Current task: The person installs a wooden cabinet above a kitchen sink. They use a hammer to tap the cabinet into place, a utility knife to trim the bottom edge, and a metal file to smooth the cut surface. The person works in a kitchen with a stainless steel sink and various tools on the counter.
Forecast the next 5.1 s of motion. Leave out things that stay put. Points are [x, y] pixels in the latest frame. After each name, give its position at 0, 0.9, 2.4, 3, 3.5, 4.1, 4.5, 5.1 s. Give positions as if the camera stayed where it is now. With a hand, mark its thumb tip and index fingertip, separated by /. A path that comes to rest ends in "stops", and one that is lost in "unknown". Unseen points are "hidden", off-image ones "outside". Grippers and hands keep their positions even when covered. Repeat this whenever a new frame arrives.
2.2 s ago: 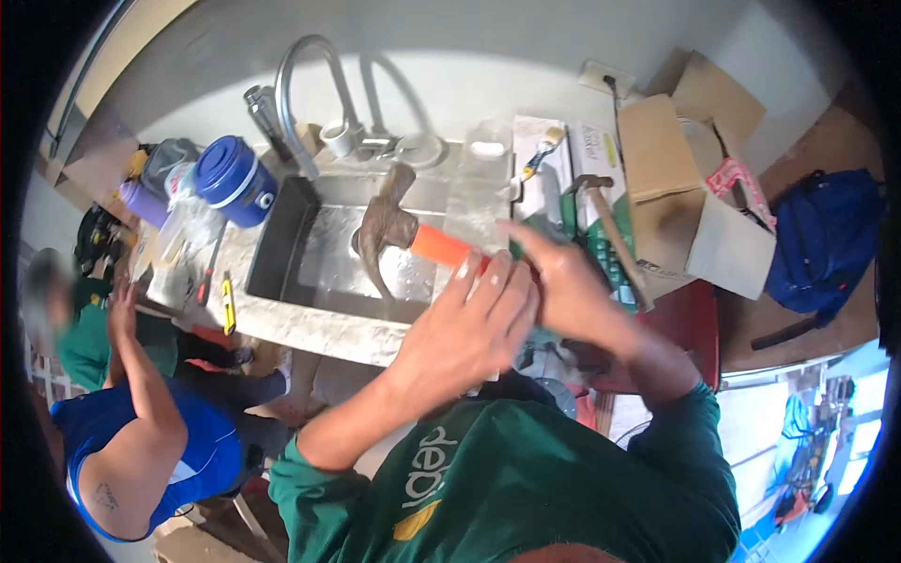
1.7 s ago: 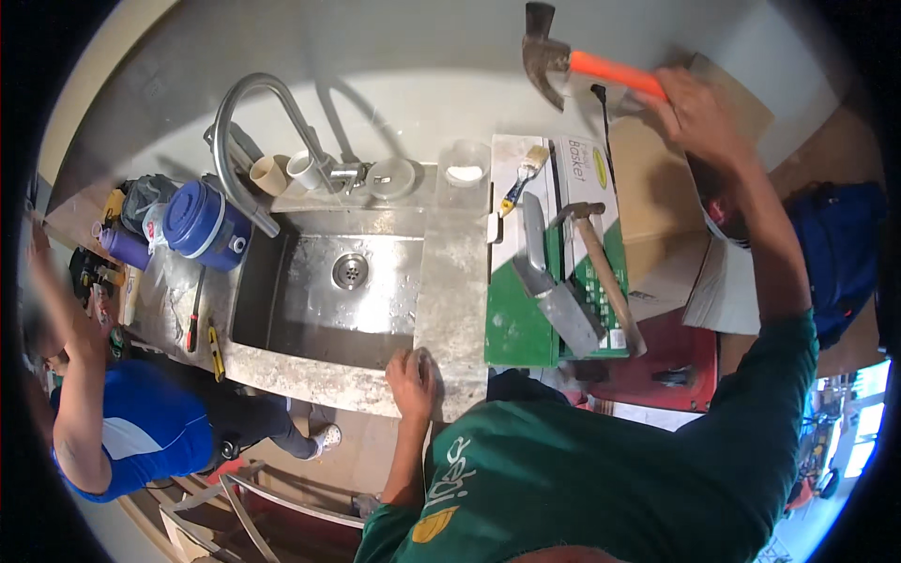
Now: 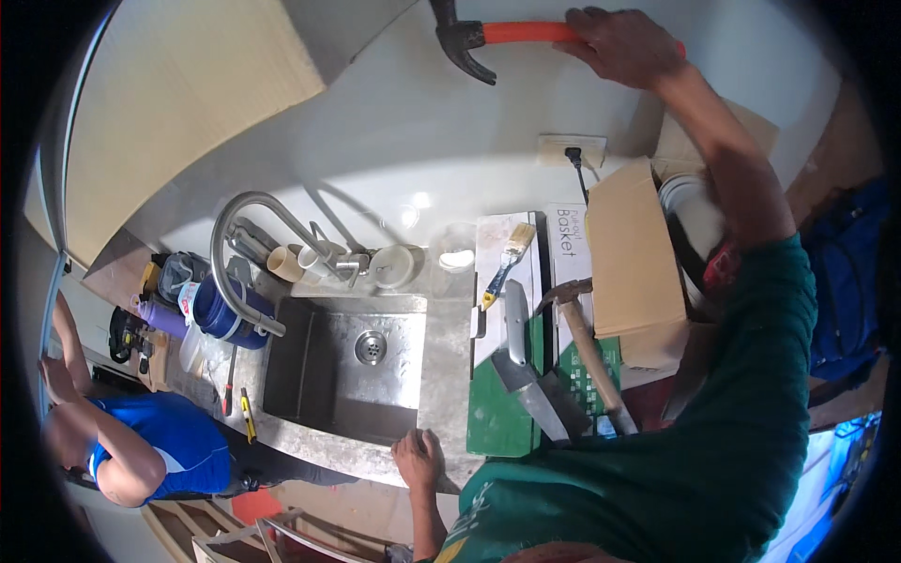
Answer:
orange-handled claw hammer: [528, 31] [525, 57] [544, 123] [532, 104] [550, 132] [518, 87] [521, 53] [529, 35]
right hand: [562, 49]/[581, 33] [570, 69]/[589, 49] [609, 118]/[632, 85] [608, 128]/[628, 84] [606, 153]/[631, 99] [586, 106]/[610, 70] [573, 70]/[600, 46] [572, 51]/[594, 35]

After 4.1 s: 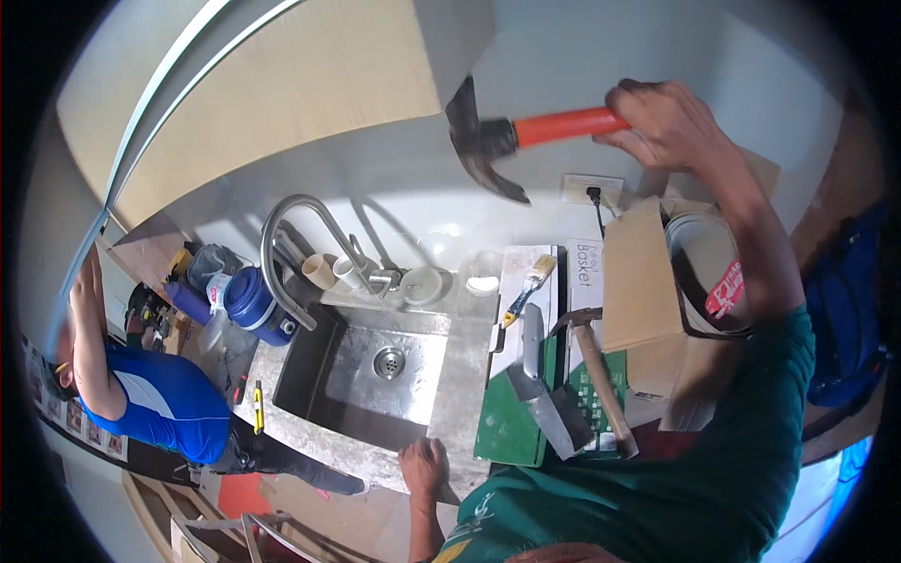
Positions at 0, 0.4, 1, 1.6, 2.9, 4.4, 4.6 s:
orange-handled claw hammer: [552, 128] [555, 101] [563, 86] [522, 305] [265, 405] [249, 367] [249, 367]
left hand: [435, 442]/[428, 447] [435, 443]/[427, 448] [436, 443]/[429, 444] [454, 388]/[441, 368] [308, 504]/[315, 507] [343, 490]/[345, 488] [341, 480]/[345, 476]
right hand: [604, 146]/[625, 117] [597, 116]/[620, 96] [599, 100]/[618, 86] [559, 297]/[568, 263] [287, 421]/[293, 414] [325, 501]/[332, 491] [376, 434]/[378, 417]

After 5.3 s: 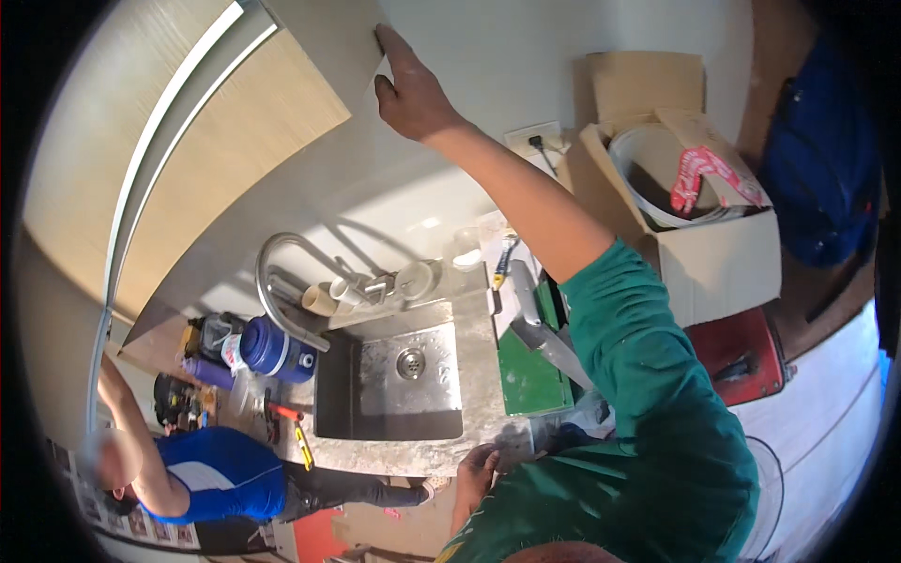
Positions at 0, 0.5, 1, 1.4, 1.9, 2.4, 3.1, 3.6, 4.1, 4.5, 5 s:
yellow utility knife: [303, 446] [303, 446] [303, 446] [303, 446] [303, 446] [303, 446] [308, 442] [349, 437] [452, 179] [399, 108] [371, 87]
left hand: [494, 454]/[490, 448] [451, 463]/[444, 458] [306, 454]/[304, 455] [296, 435]/[284, 429] [295, 435]/[289, 432] [307, 448]/[296, 446] [324, 455]/[315, 451] [372, 451]/[364, 441] [437, 444]/[432, 433] [490, 458]/[479, 446] [489, 497]/[475, 493]
right hand: [382, 84]/[391, 28] [383, 108]/[392, 64] unknown

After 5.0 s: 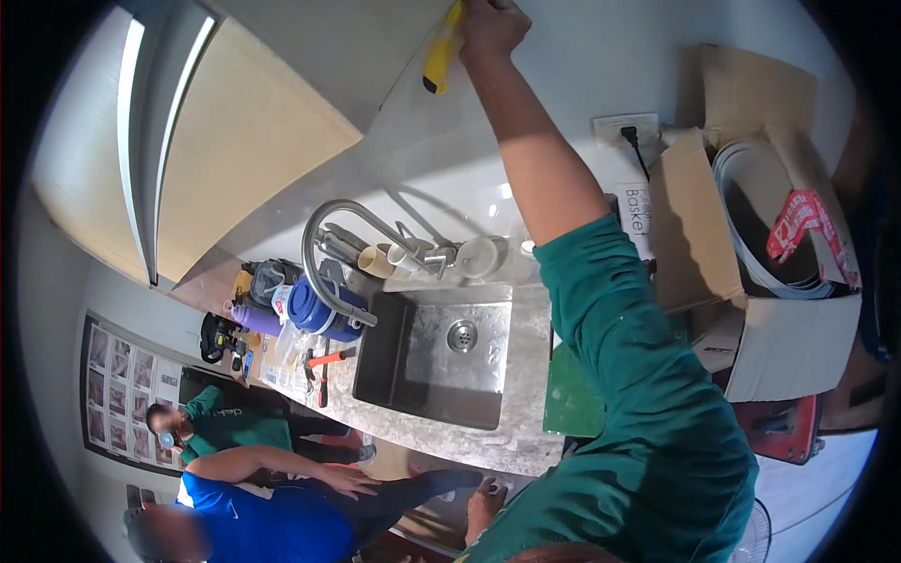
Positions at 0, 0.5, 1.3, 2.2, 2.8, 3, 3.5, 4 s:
yellow utility knife: [442, 46] [442, 62] [449, 57] [398, 172] [436, 44] [435, 49] [397, 140] [389, 370]
left hand: [506, 490]/[494, 481] [511, 491]/[501, 481] [505, 472]/[500, 468] [505, 466]/[502, 458] [507, 470]/[499, 466] [509, 472]/[498, 465] [502, 464]/[497, 461] [427, 432]/[423, 431]
right hand: outside [462, 3]/[459, 4] outside/[466, 0] [418, 69]/[422, 64] outside outside [440, 41]/[443, 34] [415, 304]/[415, 308]

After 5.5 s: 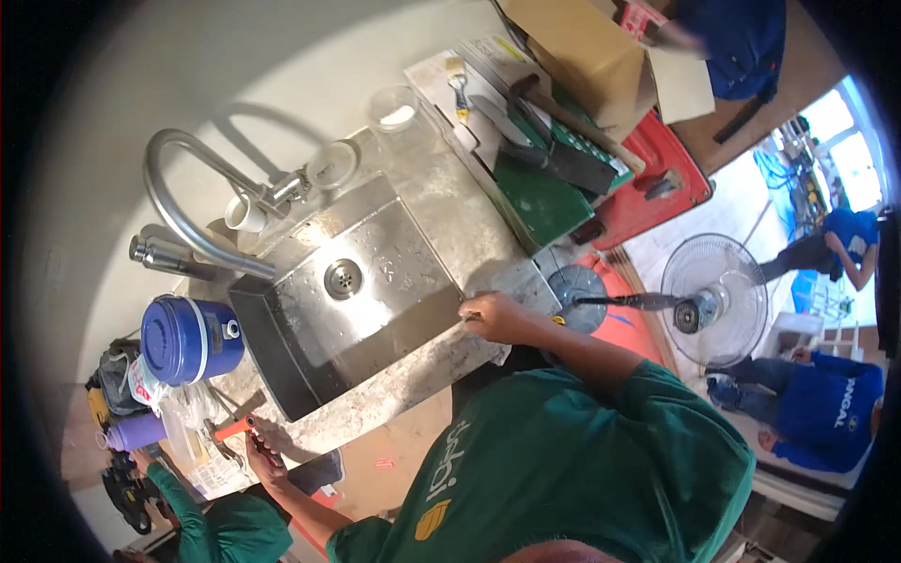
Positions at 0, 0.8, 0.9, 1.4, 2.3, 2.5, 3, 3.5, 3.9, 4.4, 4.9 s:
yellow utility knife: [555, 320] [565, 189] [562, 193] [554, 187] stops
metal file with red and black handle: [248, 426] [333, 448] [330, 454] [394, 263] outside [638, 13] [640, 42] outside outside outside outside
left hand: [246, 435]/[254, 429] [348, 443]/[357, 433] [350, 448]/[360, 437] [433, 341]/[427, 330] outside unknown
right hand: [465, 323]/[465, 317] [509, 172]/[503, 159] [498, 182]/[494, 167] [411, 345]/[388, 324] [591, 48]/[566, 43] [614, 59]/[597, 61] [615, 95]/[596, 101] outside outside [400, 29]/[360, 4] outside

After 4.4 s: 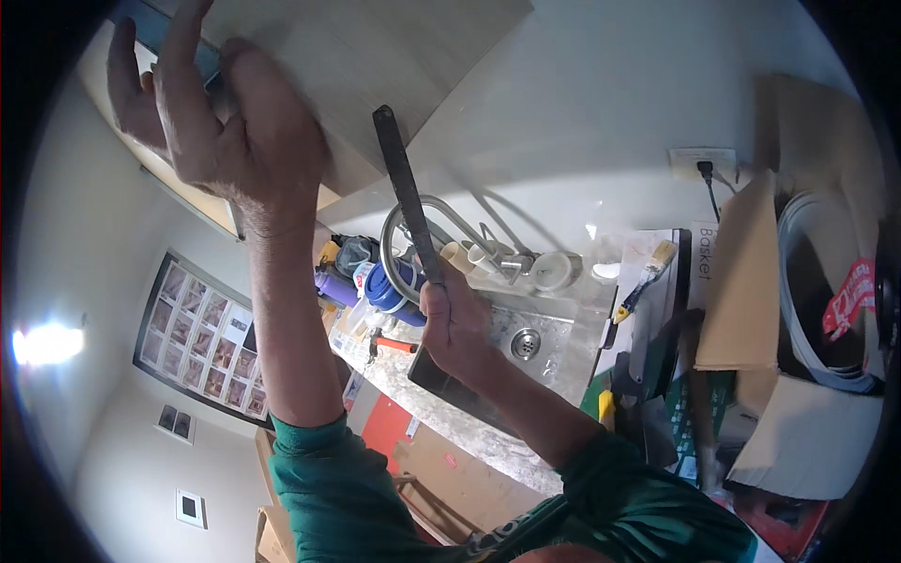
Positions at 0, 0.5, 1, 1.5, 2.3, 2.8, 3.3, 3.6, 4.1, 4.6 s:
metal file with red and black handle: [417, 225] [442, 203] [421, 156] [470, 73] [481, 66] [511, 46] [505, 105] [525, 37] [516, 92] [497, 119]
left hand: [240, 36]/outside [180, 73]/[151, 69] [230, 138]/[188, 129] [245, 133]/[195, 126] [243, 136]/[197, 128] [242, 136]/[196, 130] [236, 151]/[194, 146] [238, 146]/[195, 141] stops
right hand: [431, 278]/[423, 249] [455, 251]/[448, 232] [436, 216]/[433, 200] [461, 137]/[456, 127] [466, 126]/[453, 127] [505, 87]/[492, 93] [495, 133]/[483, 136] [516, 76]/[504, 77] [509, 125]/[498, 126] [503, 157]/[492, 157]

